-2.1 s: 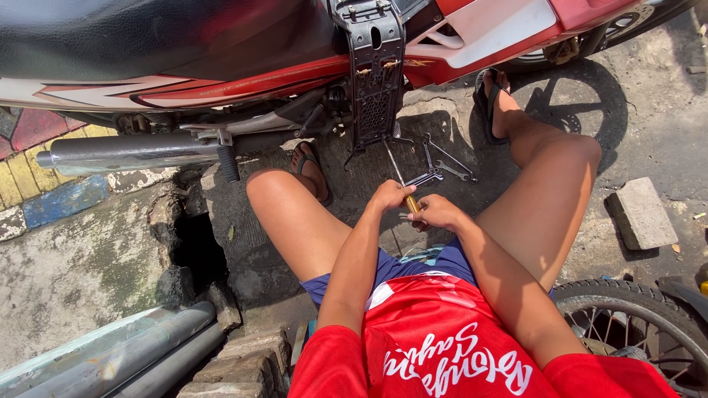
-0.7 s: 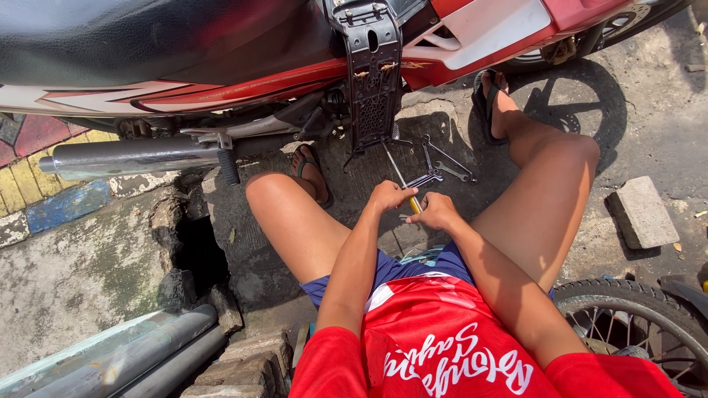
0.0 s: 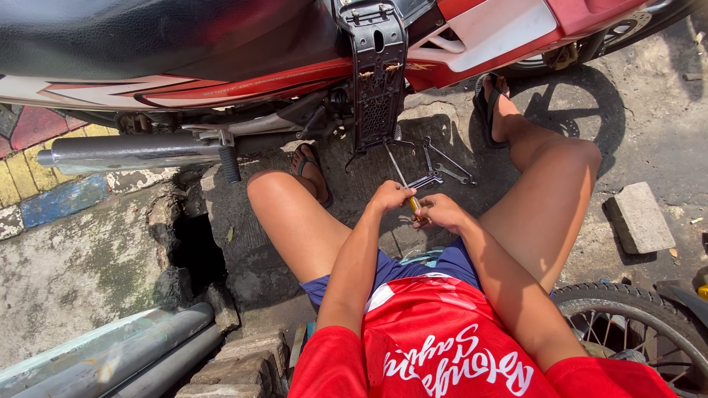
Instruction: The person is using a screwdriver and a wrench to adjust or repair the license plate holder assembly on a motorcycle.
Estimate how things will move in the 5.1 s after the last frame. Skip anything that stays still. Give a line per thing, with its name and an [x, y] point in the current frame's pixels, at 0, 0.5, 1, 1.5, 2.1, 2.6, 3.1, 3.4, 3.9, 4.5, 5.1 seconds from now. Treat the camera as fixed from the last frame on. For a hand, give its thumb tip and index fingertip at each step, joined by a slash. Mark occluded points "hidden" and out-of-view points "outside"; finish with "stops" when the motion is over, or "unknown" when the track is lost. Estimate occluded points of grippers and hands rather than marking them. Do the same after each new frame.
right hand: [413, 211]/[415, 205] [409, 216]/[416, 204] [413, 214]/[414, 205] [408, 220]/[420, 209] [411, 221]/[420, 209] [413, 214]/[416, 205] [414, 219]/[419, 206] [413, 220]/[421, 206] [413, 220]/[417, 200] [414, 216]/[419, 195] [409, 225]/[415, 206]

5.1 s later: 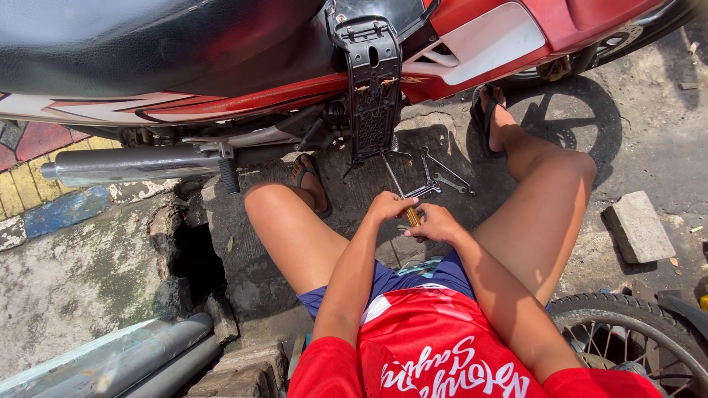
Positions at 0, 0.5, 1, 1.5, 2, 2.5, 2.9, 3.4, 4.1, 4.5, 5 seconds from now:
right hand: [408, 236]/[413, 216] [407, 234]/[413, 220] [413, 233]/[416, 219] [416, 229]/[420, 216] [414, 231]/[422, 216] [419, 225]/[420, 212] [415, 228]/[423, 213] [416, 228]/[420, 212] [419, 227]/[422, 211] [415, 225]/[421, 210] [412, 228]/[418, 216]

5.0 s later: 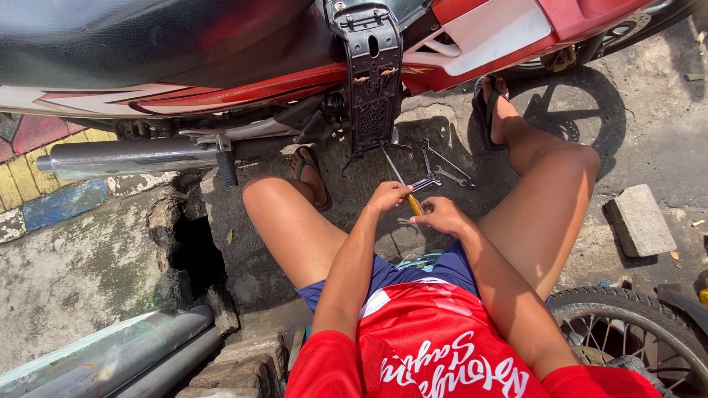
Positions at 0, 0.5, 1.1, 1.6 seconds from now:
left hand: [413, 188]/[409, 194] [398, 173]/[396, 174] [384, 149]/[387, 152] [386, 155]/[390, 151]

